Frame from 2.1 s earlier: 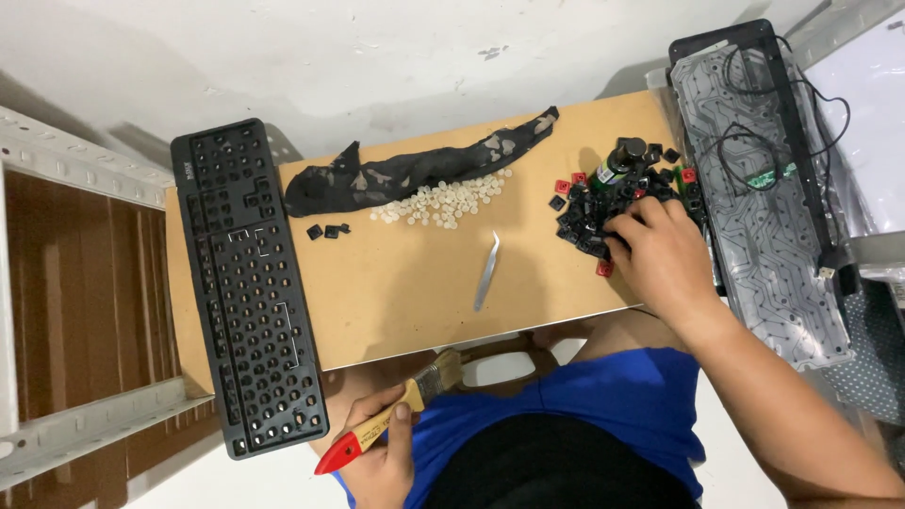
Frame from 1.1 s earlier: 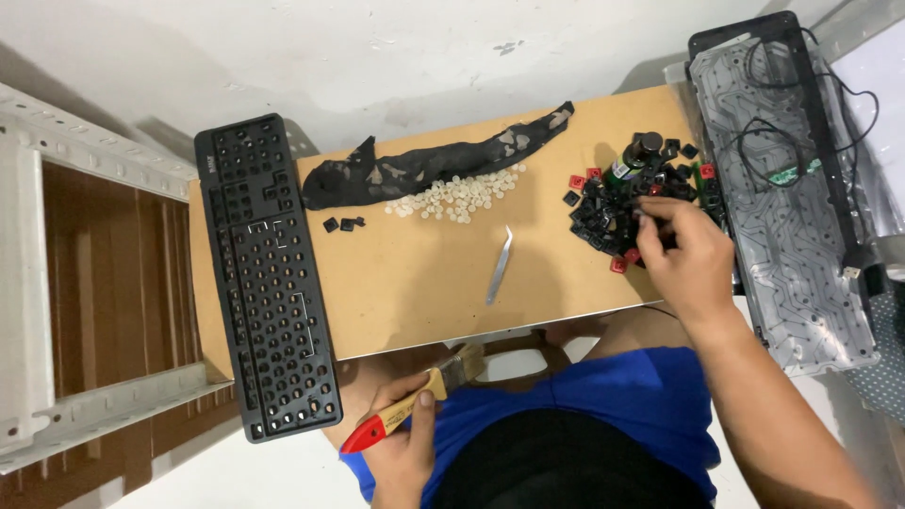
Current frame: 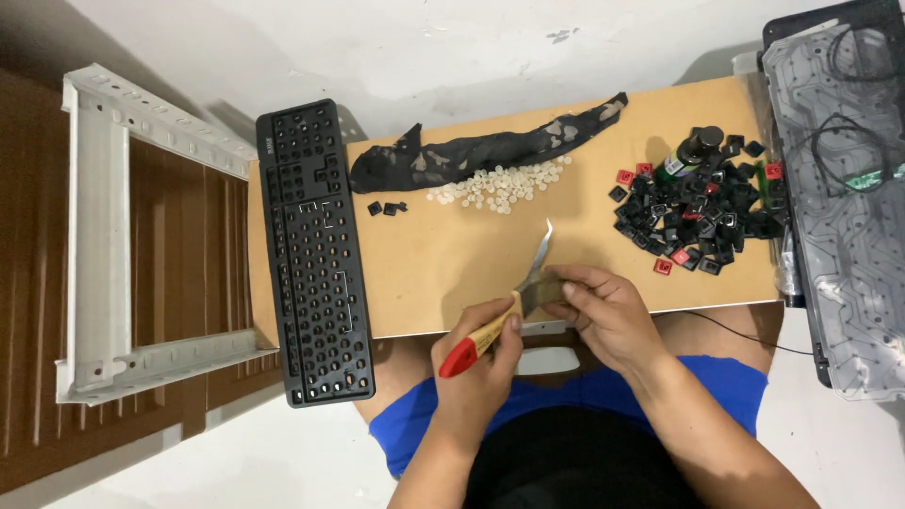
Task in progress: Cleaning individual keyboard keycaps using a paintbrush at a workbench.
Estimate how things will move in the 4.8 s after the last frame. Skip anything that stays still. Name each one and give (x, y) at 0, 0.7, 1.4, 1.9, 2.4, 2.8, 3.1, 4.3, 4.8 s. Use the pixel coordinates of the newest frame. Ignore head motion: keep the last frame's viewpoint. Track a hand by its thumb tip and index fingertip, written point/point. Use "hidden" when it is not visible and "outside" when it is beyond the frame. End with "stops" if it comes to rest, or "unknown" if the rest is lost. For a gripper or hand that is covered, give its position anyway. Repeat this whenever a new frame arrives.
paintbrush with red-tipped wooden handle: (501, 322) (532, 359) (518, 369) (518, 365) (486, 345) (513, 341) (517, 341) (489, 338) (505, 342)
small black square keycap: (554, 290) (564, 293) (564, 298) (555, 301) (563, 294) (571, 289) (572, 292) (560, 304) (567, 314)
left hand: (514, 321)/(509, 304) (541, 348)/(549, 334) (531, 359)/(536, 346) (526, 358)/(535, 346) (507, 335)/(507, 327) (520, 335)/(521, 330) (521, 335)/(523, 330) (495, 334)/(496, 325) (516, 338)/(519, 329)
right hand: (566, 290)/(554, 273) (572, 298)/(578, 237) (577, 307)/(587, 245) (565, 304)/(550, 292) (573, 298)/(558, 280) (581, 298)/(566, 276) (581, 297)/(567, 276) (569, 312)/(556, 288) (573, 320)/(562, 297)

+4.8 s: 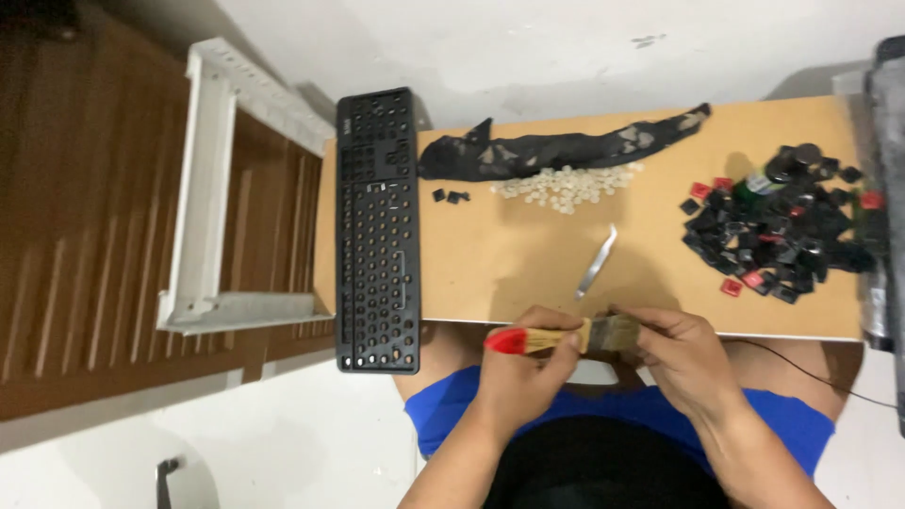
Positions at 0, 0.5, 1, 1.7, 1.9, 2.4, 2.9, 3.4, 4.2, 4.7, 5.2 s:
paintbrush with red-tipped wooden handle: (561, 338) (483, 348) (470, 426) (501, 394) (509, 391) (501, 397) (641, 413) (606, 379) (578, 370) (596, 398) (596, 362)
small black square keycap: (622, 324) (582, 318) (440, 222) (443, 206) stops
small black square keycap: hidden hidden hidden hidden hidden (794, 226) (709, 336) (685, 343) (679, 340) (685, 351) (705, 346)
left hand: (574, 336)/(578, 327) (496, 342)/(491, 327) (483, 420)/(482, 405) (518, 392)/(522, 380) (529, 389)/(531, 374) (517, 393)/(519, 378) (656, 409)/(675, 386) (627, 376)/(632, 350) (591, 361)/(601, 363) (620, 392)/(621, 368) (591, 348)/(605, 346)
right hand: (628, 331)/(618, 307) (588, 321)/(576, 310) (441, 232)/(432, 219) (816, 242)/(812, 229) (783, 239)/(799, 210) (787, 237)/(796, 213) (708, 350)/(695, 322) (677, 350)/(683, 335) (679, 355)/(720, 307) (695, 367)/(691, 336) (713, 364)/(717, 336)

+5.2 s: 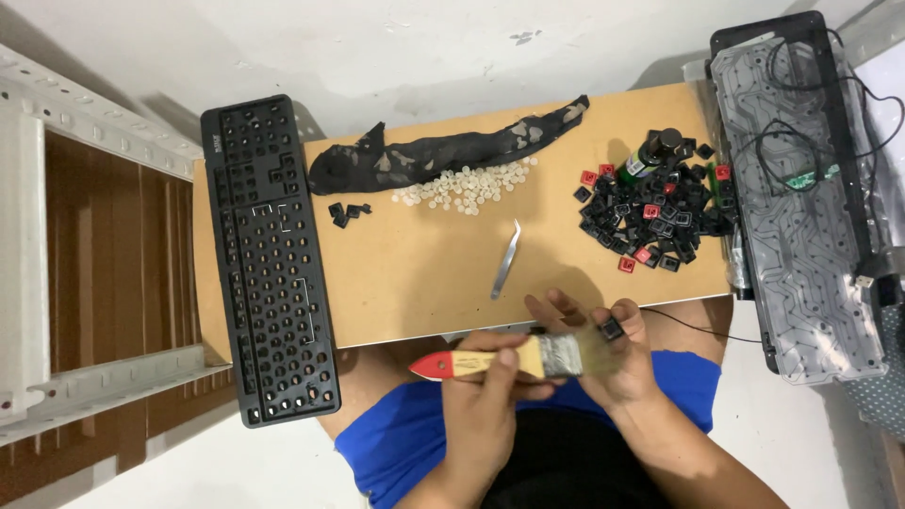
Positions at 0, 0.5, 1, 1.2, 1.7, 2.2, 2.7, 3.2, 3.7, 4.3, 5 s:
paintbrush with red-tipped wooden handle: (516, 361) (510, 404) (495, 386) (461, 366) (413, 395) (380, 379) (380, 382) (379, 417) (403, 413) (428, 406) (484, 385)
small black square keycap: (611, 329) (568, 341) (555, 336) (548, 333) (484, 336) (452, 320) (453, 324) (361, 229) (367, 225) stops
small black square keycap: hidden hidden hidden hidden hidden hidden hidden hidden hidden (657, 226) (599, 293)
left hand: (510, 349)/(523, 342) (528, 397)/(533, 375) (513, 384)/(511, 362) (469, 364)/(471, 347) (410, 391)/(420, 376) (384, 376)/(388, 361) (386, 373)/(383, 356) (389, 411)/(387, 391) (408, 408)/(410, 396) (439, 401)/(439, 385) (510, 384)/(500, 366)
right hand: (620, 344)/(620, 317) (573, 343)/(559, 320) (558, 345)/(554, 320) (551, 348)/(551, 320) (481, 331)/(475, 308) (452, 318)/(432, 310) (462, 323)/(451, 313) (361, 241)/(356, 227) (544, 236)/(539, 221) (654, 231)/(655, 217) (611, 296)/(596, 279)

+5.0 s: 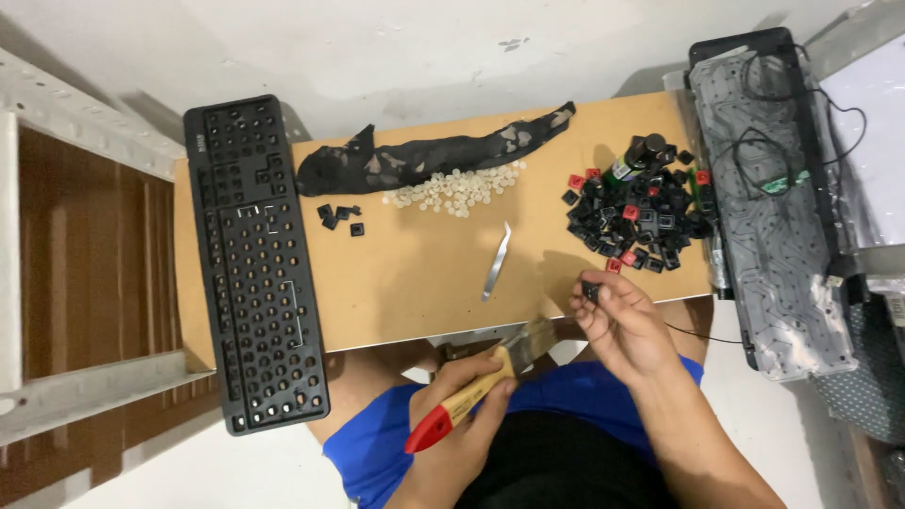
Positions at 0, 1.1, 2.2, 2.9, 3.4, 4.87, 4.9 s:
paintbrush with red-tipped wooden handle: (484, 385) (466, 378) (483, 367) stops
small black square keycap: (590, 291) (546, 334) (550, 328) (552, 327) (548, 329) (537, 328) (533, 329)
left hand: (509, 382)/(499, 365) (488, 370)/(484, 352) (502, 359)/(499, 343) (508, 364)/(506, 346) (507, 366)/(504, 352) (500, 369)/(501, 358) (500, 370)/(501, 362)
right hand: (602, 294)/(587, 277) (552, 329)/(545, 336) (553, 336)/(555, 315) (556, 336)/(554, 315) (550, 336)/(552, 322) (542, 335)/(531, 319) (542, 335)/(528, 318)

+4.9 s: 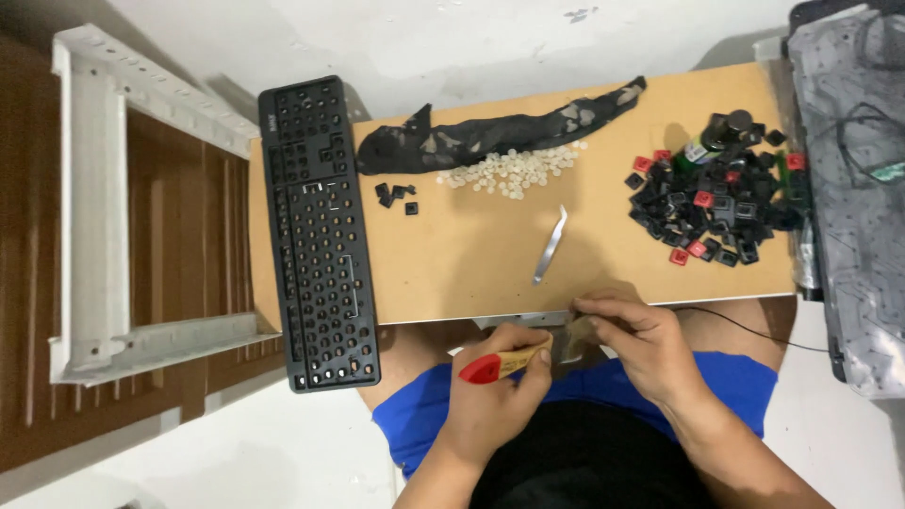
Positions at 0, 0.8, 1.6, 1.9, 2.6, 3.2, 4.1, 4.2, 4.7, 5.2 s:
paintbrush with red-tipped wooden handle: (526, 356) (478, 402) (506, 380) (502, 383) (513, 374) (520, 394) (564, 416) (559, 417) (559, 402) (549, 396)
small black square keycap: (583, 317) (394, 207) stops
wide black keycap: hidden hidden hidden (769, 232) (713, 271) (587, 359) (589, 376) (587, 374) (586, 369) (582, 367)
left hand: (545, 354)/(546, 346) (486, 401)/(489, 388) (531, 379)/(533, 366) (521, 381)/(523, 371) (531, 372)/(533, 354) (534, 387)/(537, 378) (555, 421)/(580, 403) (564, 407)/(576, 402) (567, 408)/(574, 394) (560, 401)/(561, 392)
right hand: (592, 324)/(578, 305) (395, 215)/(390, 204) (777, 257)/(774, 243) (759, 243)/(774, 214) (701, 281)/(718, 262) (587, 368)/(581, 349) (586, 390)/(568, 373) (586, 385)/(571, 372) (586, 382)/(571, 369) (580, 376)/(569, 365)

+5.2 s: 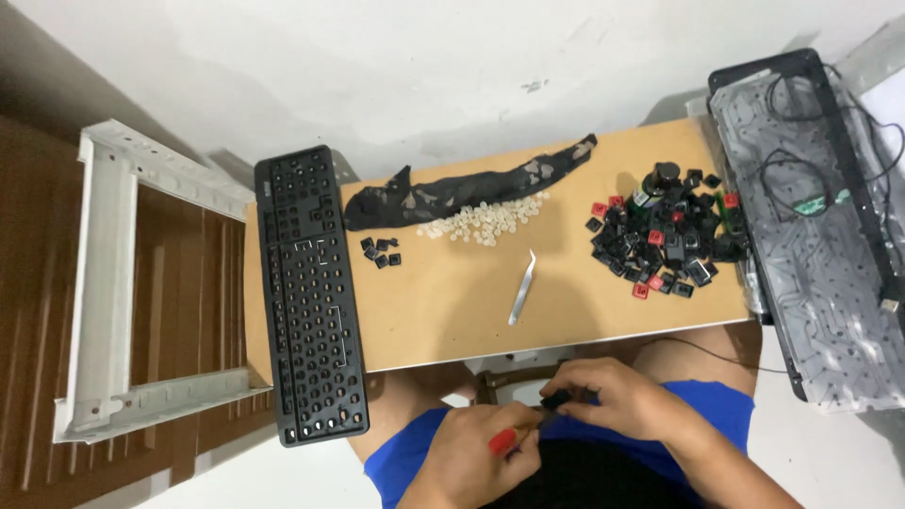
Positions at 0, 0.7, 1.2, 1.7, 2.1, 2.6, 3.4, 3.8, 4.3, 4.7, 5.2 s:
paintbrush with red-tipped wooden handle: (523, 430) (511, 438) outside (543, 410) (531, 363) (485, 356) (440, 383) (442, 405) (471, 397) (400, 428) (404, 445)
wide black keycap: (557, 400) (547, 388) (571, 395) (608, 350) (625, 324) (554, 332) (523, 351) (545, 331) (533, 353) (473, 334) (389, 267)
left hand: (534, 433)/(534, 424) (522, 440)/(523, 425) (517, 507)/(528, 482) (565, 410)/(556, 377) (558, 363)/(539, 351) (509, 346)/(497, 348) (457, 376)/(462, 369) (454, 397)/(448, 380) (488, 380)/(489, 373) (412, 414)/(415, 402) (416, 431)/(417, 415)
right hand: (555, 409)/(545, 400) (557, 391)/(534, 382) (567, 408)/(560, 393) (600, 362)/(598, 330) (622, 341)/(627, 306) (555, 345)/(554, 316) (524, 362)/(524, 337) (558, 330)/(535, 329) (546, 358)/(523, 348) (479, 345)/(477, 313) (405, 283)/(392, 258)

